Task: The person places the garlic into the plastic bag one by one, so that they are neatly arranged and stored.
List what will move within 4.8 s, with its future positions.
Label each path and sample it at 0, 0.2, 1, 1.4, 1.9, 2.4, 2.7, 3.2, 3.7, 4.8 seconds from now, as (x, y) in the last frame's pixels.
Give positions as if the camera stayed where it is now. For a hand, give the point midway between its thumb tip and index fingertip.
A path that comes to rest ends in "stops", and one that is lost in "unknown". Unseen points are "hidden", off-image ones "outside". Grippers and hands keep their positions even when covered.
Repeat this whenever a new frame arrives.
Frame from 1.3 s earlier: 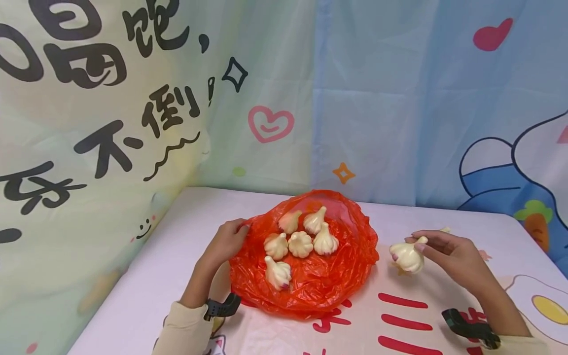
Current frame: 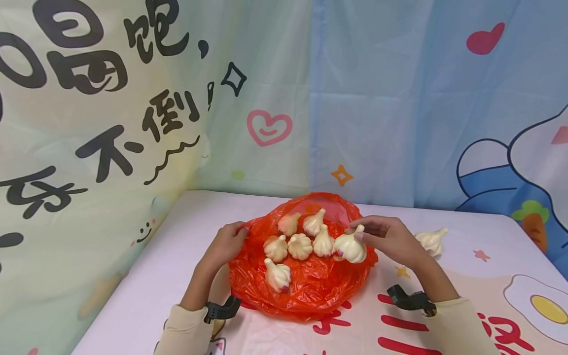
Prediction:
white garlic bulb: (351, 248) (342, 252) (311, 262) (308, 262) (303, 270) stops
right hand: (358, 230) (347, 234) (313, 245) (309, 245) (304, 252) (304, 249) (309, 243) (326, 237) (348, 234) (421, 237)

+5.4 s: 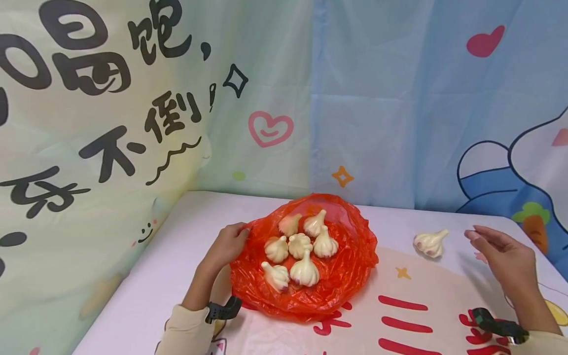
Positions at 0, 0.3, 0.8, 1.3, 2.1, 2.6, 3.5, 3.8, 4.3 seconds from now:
white garlic bulb: (429, 245) (429, 245) (428, 244) (424, 244) (408, 235) (390, 238) (345, 251) (336, 254) hidden
right hand: (471, 229) (459, 231) (446, 230) (438, 228) (419, 220) (397, 222) (350, 236) (339, 239) unknown

